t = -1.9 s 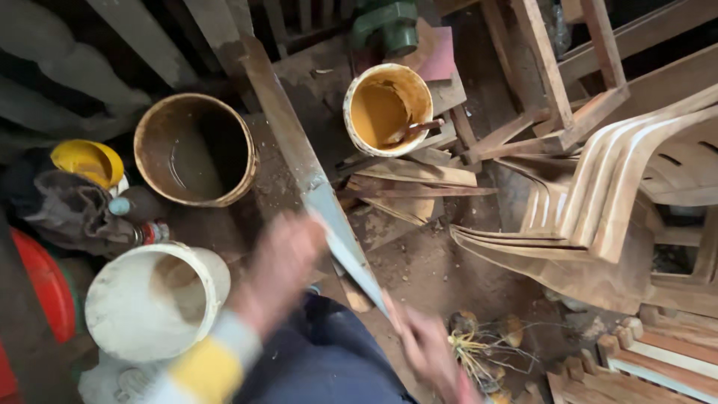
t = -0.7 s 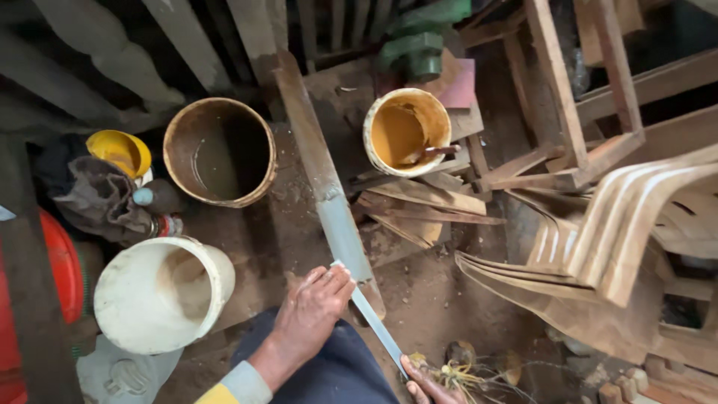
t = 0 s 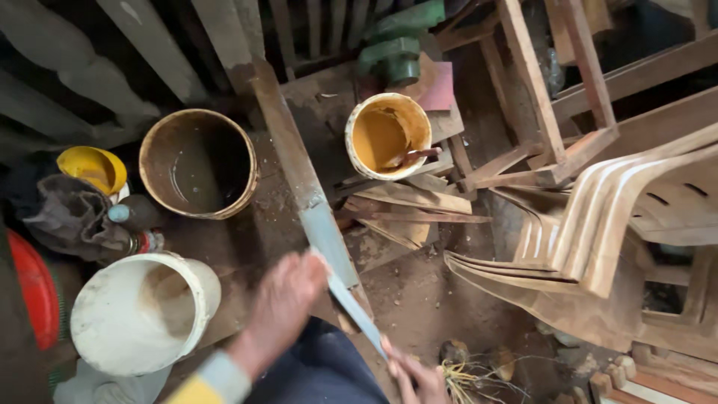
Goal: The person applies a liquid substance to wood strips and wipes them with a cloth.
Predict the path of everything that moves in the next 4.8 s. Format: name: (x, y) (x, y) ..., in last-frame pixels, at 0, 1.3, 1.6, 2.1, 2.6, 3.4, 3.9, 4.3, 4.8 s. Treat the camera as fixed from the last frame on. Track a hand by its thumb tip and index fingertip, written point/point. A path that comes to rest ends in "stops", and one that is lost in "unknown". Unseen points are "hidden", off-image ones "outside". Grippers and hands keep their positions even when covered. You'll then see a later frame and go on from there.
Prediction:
long flat metal blade strip: (355, 310) (367, 196) (375, 222) (373, 232) (368, 224) (364, 191) (355, 201) (364, 192) (362, 163)
left hand: (307, 274)/(321, 262) (348, 177)/(350, 173) (350, 187)/(364, 184) (341, 187)/(360, 178) (335, 175)/(357, 168) (331, 141)/(334, 138) (293, 104)/(297, 105) (336, 152)/(339, 148) (354, 165)/(355, 164)
right hand: (388, 347)/(382, 325) (408, 286)/(411, 253) (422, 295)/(406, 263) (419, 291)/(387, 299) (413, 283)/(385, 293) (405, 269)/(401, 264) (401, 276)/(399, 270) (403, 267)/(400, 260) (404, 245)/(400, 241)

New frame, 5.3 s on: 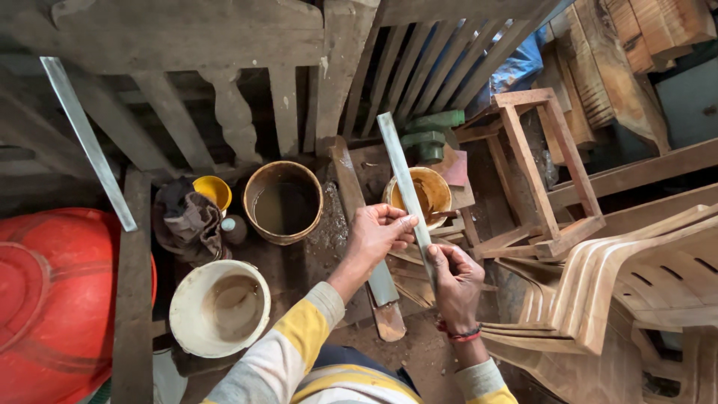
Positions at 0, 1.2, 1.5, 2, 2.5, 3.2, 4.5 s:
long flat metal blade strip: (408, 193) (430, 170) (414, 181) (321, 218) hidden hidden hidden
left hand: (413, 219)/(410, 218) (434, 238)/(430, 235) (423, 247)/(417, 240) (330, 234)/(324, 214) (272, 202)/(275, 195) (251, 174)/(252, 169) (244, 176)/(244, 172)
right hand: (435, 248)/(429, 248) (447, 226)/(440, 225) (431, 224)/(423, 226) (346, 222)/(339, 225) (295, 209)/(292, 215) (297, 213)/(292, 217) (297, 226)/(301, 228)

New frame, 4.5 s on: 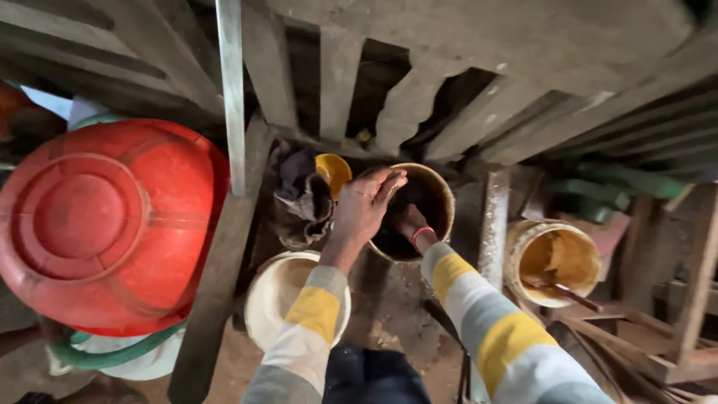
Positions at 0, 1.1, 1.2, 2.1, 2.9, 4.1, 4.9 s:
long flat metal blade strip: hidden (424, 212) (423, 218) (476, 267) (555, 230) (436, 249) (452, 266)
grey-brown cloth rag: (301, 198) (301, 198) (301, 198) (288, 201) (385, 230) (422, 221) (423, 203)
left hand: (400, 179)/(399, 170) (421, 214)/(418, 207) (427, 217)/(423, 209) (279, 189)/(279, 185) (343, 245)/(376, 224) (447, 253)/(448, 229) (400, 192)/(417, 179)
right hand: (392, 214)/(394, 216) (439, 217)/(430, 203) (441, 219)/(435, 209) (575, 260)/(588, 243) outside (554, 336)/(548, 334) (515, 348)/(483, 351)

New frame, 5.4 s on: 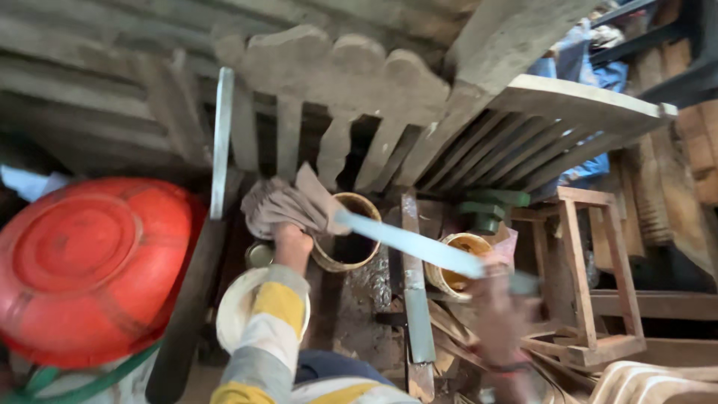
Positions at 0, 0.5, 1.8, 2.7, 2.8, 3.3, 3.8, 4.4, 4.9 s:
long flat metal blade strip: (426, 249) (404, 219) (405, 171) (396, 169) (388, 167) (357, 168) (351, 167) (339, 179) (329, 189)
grey-brown cloth rag: (292, 205) (407, 232) (400, 212) (393, 203) (385, 195) (361, 185) (357, 180) (364, 206) (345, 215)
left hand: (289, 197)/(297, 185) (373, 231)/(379, 212) (393, 207)/(400, 192) (388, 202)/(397, 197) (381, 200)/(391, 195) (367, 202)/(370, 196) (373, 199)/(369, 184) (351, 189)/(356, 179) (336, 190)/(349, 185)
right hand: (488, 269)/(476, 270) (417, 166)/(425, 180) (460, 195)/(450, 225) (409, 169)/(401, 196) (402, 169)/(395, 191) (383, 167)/(401, 180) (374, 195)/(372, 176) (397, 210)/(389, 188) (367, 248)/(351, 217)

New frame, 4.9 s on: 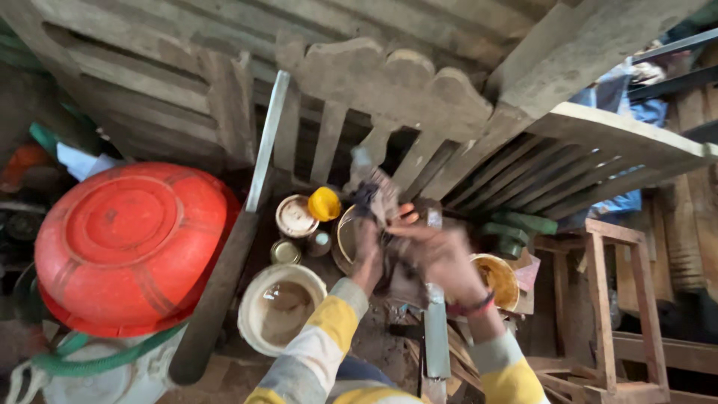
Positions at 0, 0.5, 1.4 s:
left hand: (379, 197)/(391, 195) (403, 220)/(399, 209) (373, 202)/(385, 201)
right hand: (409, 255)/(397, 224) (432, 222)/(407, 215) (398, 256)/(393, 223)

